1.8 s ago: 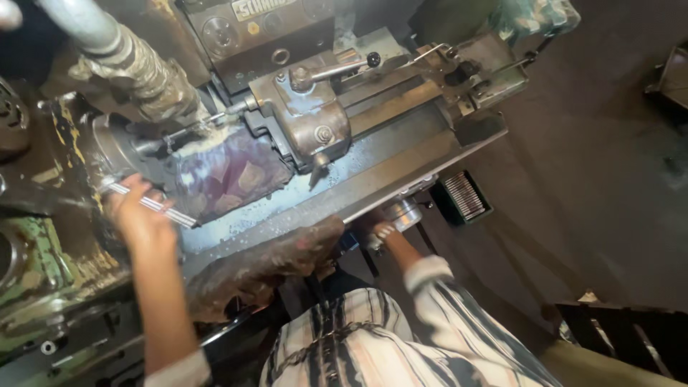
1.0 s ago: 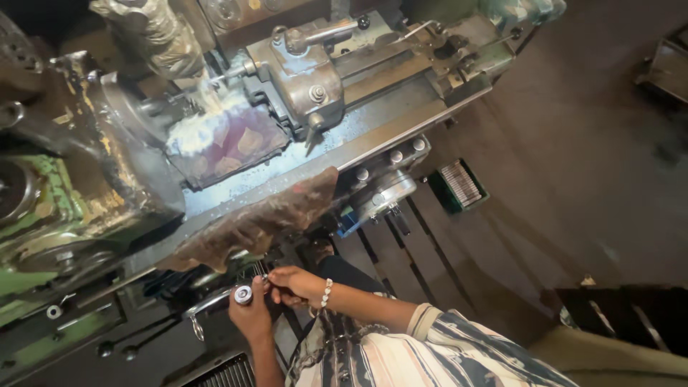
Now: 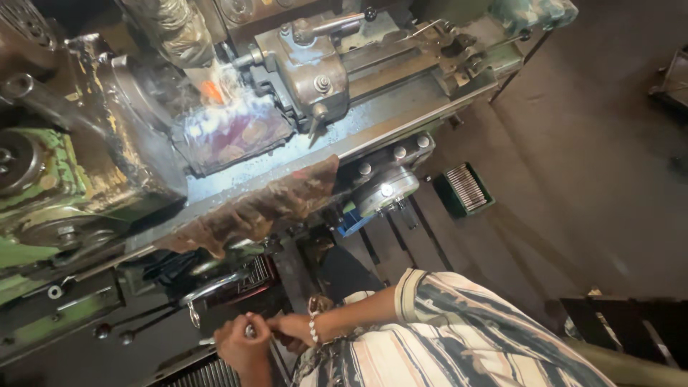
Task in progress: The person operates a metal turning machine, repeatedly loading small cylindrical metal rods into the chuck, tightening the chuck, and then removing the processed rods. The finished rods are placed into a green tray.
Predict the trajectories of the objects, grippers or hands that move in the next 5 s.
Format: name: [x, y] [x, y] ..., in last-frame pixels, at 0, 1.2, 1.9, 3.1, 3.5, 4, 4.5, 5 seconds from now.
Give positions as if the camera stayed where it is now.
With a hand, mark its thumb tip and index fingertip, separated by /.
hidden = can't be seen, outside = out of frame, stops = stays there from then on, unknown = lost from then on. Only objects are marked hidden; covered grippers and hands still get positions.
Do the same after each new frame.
steel rod: hidden hidden hidden hidden hidden hidden [215, 374] [273, 293]
small metal drive dog clamp: [251, 331] [363, 258] [359, 268] [328, 262] [316, 271] [326, 270] [275, 286] [265, 270]
small metal hex key: hidden [372, 255] [367, 265] [335, 262] [323, 269] [332, 267] [284, 282] [282, 263]
left hand: [247, 311]/[248, 325] [185, 382]/[165, 379] outside [226, 370]/[205, 365] outside outside [218, 363]/[205, 356] [267, 277]/[257, 257]
right hand: [259, 319]/[273, 334] [368, 255]/[372, 251] [365, 264]/[366, 257] [330, 260]/[334, 255] [318, 269]/[323, 263] [327, 268]/[330, 262] [283, 282]/[284, 276] [280, 266]/[281, 261]

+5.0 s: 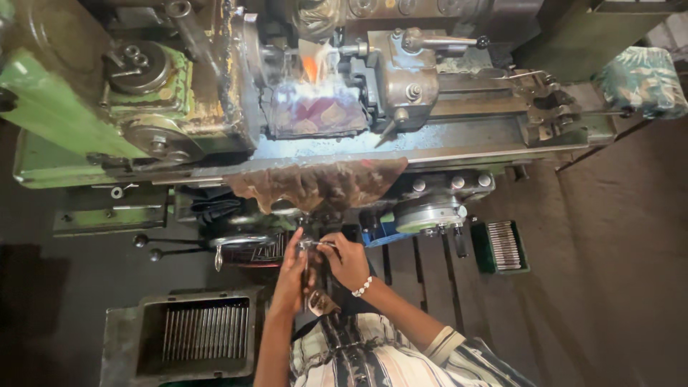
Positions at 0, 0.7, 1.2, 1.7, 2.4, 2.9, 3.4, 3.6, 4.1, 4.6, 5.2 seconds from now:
steel rod: hidden hidden hidden [315, 49] [315, 49] [315, 49] [315, 49] [315, 49] [315, 49] [315, 49] [316, 75]
steel rod: [304, 269] [310, 265] [308, 269] [305, 274] [324, 208] [325, 172] [331, 93] [332, 87] [340, 125] [332, 74] [304, 68]
small metal drive dog clamp: [305, 245] [312, 256] [299, 245] [285, 234] [321, 161] [317, 135] [331, 85] [332, 80] [346, 85] [316, 75] [288, 65]
small metal drive dog clamp: hidden hidden hidden hidden [288, 49] [288, 49] [288, 49] [288, 49] [288, 49] [288, 49] [286, 73]
small metal hex key: [323, 244] [326, 256] [329, 240] [332, 223] [336, 157] [338, 135] [355, 93] [356, 89] [379, 99] hidden hidden
left hand: [304, 252]/[301, 232] [318, 262]/[312, 245] [333, 298]/[346, 281] [286, 234]/[289, 228] [320, 161]/[324, 163] [341, 143]/[336, 149] [360, 96]/[357, 105] [360, 89]/[352, 104] [359, 84]/[342, 110] [318, 49]/[320, 51] [293, 56]/[290, 54]
right hand: [320, 246]/[323, 242] [337, 256]/[333, 259] [344, 282]/[348, 293] [336, 230]/[335, 227] [349, 169]/[343, 155] [350, 139]/[352, 130] [368, 90]/[377, 111] [370, 86]/[372, 101] [388, 99]/[386, 103] [456, 54]/[474, 41] [466, 52]/[477, 49]

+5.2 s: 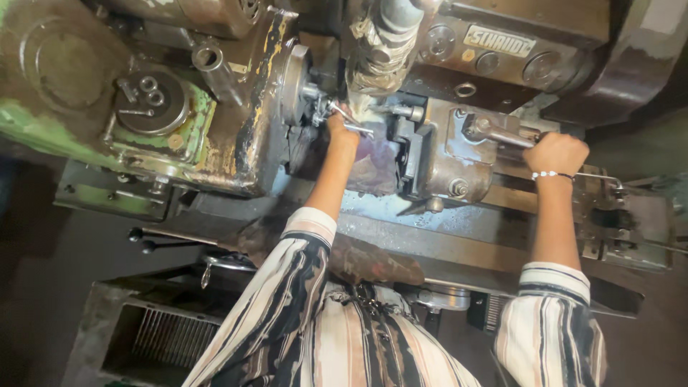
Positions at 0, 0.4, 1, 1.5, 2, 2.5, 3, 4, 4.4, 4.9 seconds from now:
steel rod: [353, 127] [344, 122] [351, 118] [354, 116] [343, 128] [298, 95] [204, 293] [268, 332] [267, 321] [248, 348]
steel rod: [342, 112] [341, 107] [358, 103] [359, 102] [361, 101] [361, 101] [361, 101] hidden hidden hidden
small metal drive dog clamp: [319, 117] [312, 120] [316, 123] [317, 123] [312, 122] [290, 78] [203, 291] [268, 333] [267, 322] hidden
left hand: [334, 91]/[332, 90] [337, 83]/[331, 89] [334, 86]/[340, 86] [333, 83]/[338, 85] [320, 88]/[340, 79] [312, 74]/[312, 76] [220, 284]/[213, 285] [284, 314]/[266, 323] [279, 310]/[272, 308] [253, 316]/[266, 321]
right hand: [531, 144]/[545, 146] [528, 149]/[546, 150] [530, 147]/[544, 150] [526, 160]/[536, 160] [541, 176]/[564, 189] [427, 254]/[434, 244] [350, 279]/[346, 274] [296, 295]/[302, 314] [284, 308]/[281, 333] [287, 300]/[285, 303]

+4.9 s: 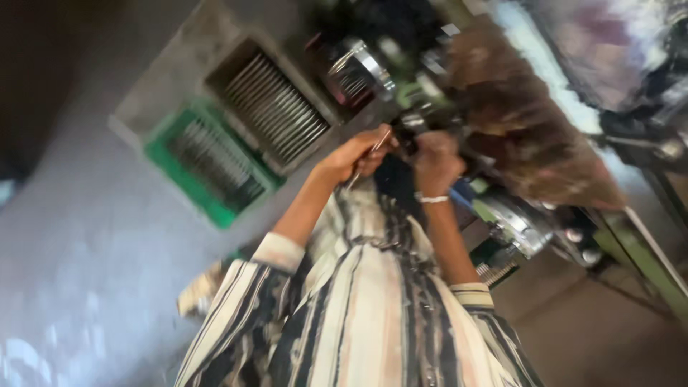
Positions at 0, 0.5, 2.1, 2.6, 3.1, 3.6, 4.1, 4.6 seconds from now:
steel rod: [368, 157] [286, 113] hidden hidden hidden hidden hidden hidden
steel rod: hidden hidden [232, 181] [396, 145] [405, 176] [429, 191] [432, 168] [376, 184]
small metal drive dog clamp: hidden hidden hidden [428, 131] [427, 169] [433, 191] [435, 167] [398, 147]
small metal hex key: hidden hidden hidden [443, 141] [432, 189] [443, 198] [441, 182] [426, 169]
left hand: [382, 132]/[383, 146] [295, 107]/[300, 98] [237, 172]/[234, 166] [404, 137]/[413, 138] [422, 155]/[415, 175] [432, 200]/[438, 181] [436, 178]/[438, 166] [408, 155]/[399, 161]
right hand: [427, 140]/[425, 141] [484, 224]/[488, 225] [449, 186]/[453, 186] [451, 145]/[452, 146] [427, 196]/[440, 195] [457, 209]/[439, 204] [460, 192]/[448, 202] [421, 177]/[432, 169]

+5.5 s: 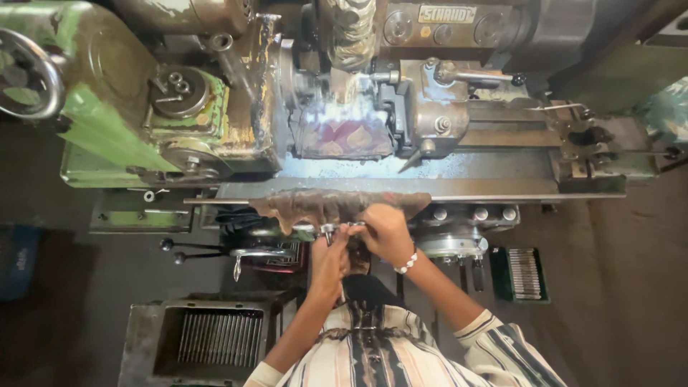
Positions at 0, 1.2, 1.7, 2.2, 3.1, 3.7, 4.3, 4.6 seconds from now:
steel rod: [349, 74] [349, 74] [349, 74] [362, 99] [352, 91] [352, 92] [350, 85] [351, 82]
steel rod: [335, 269] [352, 162] [362, 86] [340, 86] [350, 84] [348, 86] [345, 78] [348, 77]
small metal drive dog clamp: [320, 75] [320, 75] [320, 75] [333, 88] [324, 99] stops
small metal drive dog clamp: [328, 229] [359, 128] hidden hidden [328, 84] [329, 84] [323, 80] [323, 79]
small metal hex key: [354, 225] [415, 129] hidden hidden hidden hidden hidden hidden
left hand: [345, 226]/[344, 244] [370, 124]/[359, 146] [343, 60]/[343, 61] [343, 73]/[339, 72] [331, 74]/[326, 77] [329, 75]/[325, 78] [323, 65]/[325, 71] [320, 64]/[328, 69]
right hand: [350, 229]/[366, 223] [420, 129]/[416, 136] [495, 87]/[514, 78] [503, 84]/[516, 78] [506, 85]/[513, 80] [507, 84]/[514, 78] [506, 80]/[518, 76] [501, 103]/[513, 101]

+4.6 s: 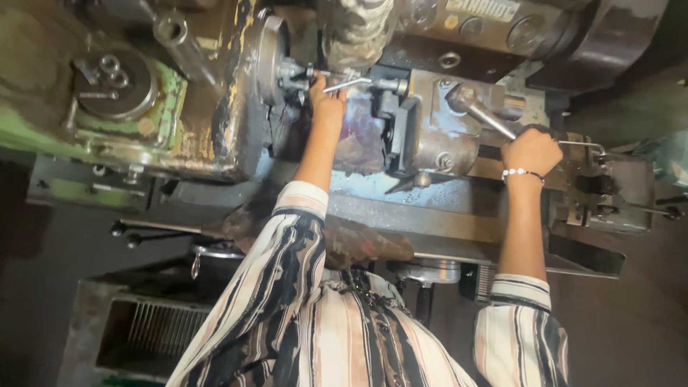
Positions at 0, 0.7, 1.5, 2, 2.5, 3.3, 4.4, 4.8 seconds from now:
steel rod: [344, 85] [334, 99] [205, 169] [245, 270] [240, 296] [225, 295] [168, 350] hidden
small metal drive dog clamp: [304, 97] [298, 96] [204, 161] [245, 267] [242, 294] [228, 293] hidden hidden
small metal hex key: hidden [574, 138] [367, 223] [272, 263] [265, 281] hidden hidden hidden
left hand: [310, 54]/[320, 60] [313, 60]/[317, 58] [223, 167]/[202, 152] [265, 255]/[251, 260] [262, 280]/[245, 284] [241, 277]/[237, 281] [186, 347]/[171, 335] outside
right hand: [511, 142]/[524, 143] [544, 139]/[577, 148] [409, 218]/[417, 219] [279, 253]/[271, 262] [262, 270]/[261, 281] [253, 272]/[252, 293] [350, 283]/[356, 280] [351, 272]/[356, 267]

